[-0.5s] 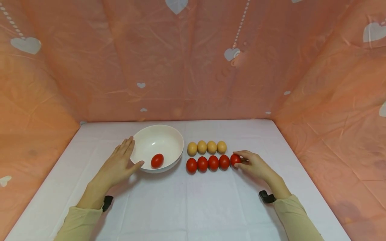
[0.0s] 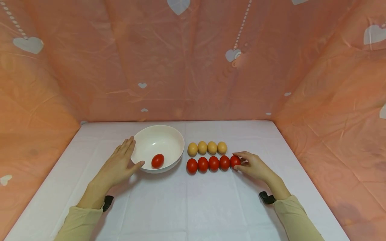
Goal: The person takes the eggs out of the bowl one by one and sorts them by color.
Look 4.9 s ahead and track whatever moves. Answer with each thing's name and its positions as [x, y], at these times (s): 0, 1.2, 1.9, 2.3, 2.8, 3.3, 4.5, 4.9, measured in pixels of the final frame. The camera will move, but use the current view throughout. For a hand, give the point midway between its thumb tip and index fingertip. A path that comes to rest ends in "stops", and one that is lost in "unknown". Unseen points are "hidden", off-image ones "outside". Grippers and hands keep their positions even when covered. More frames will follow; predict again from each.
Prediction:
right hand: [232, 162] [222, 149] [191, 144] [173, 146] [160, 153] [153, 158] [150, 159] [149, 156]

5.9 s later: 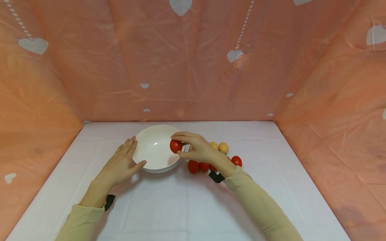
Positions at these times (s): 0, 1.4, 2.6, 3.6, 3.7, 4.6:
red egg: [176, 145] [235, 152] [247, 162] stops
right hand: [173, 145] [232, 153] [244, 162] [245, 159] [246, 158] [246, 165]

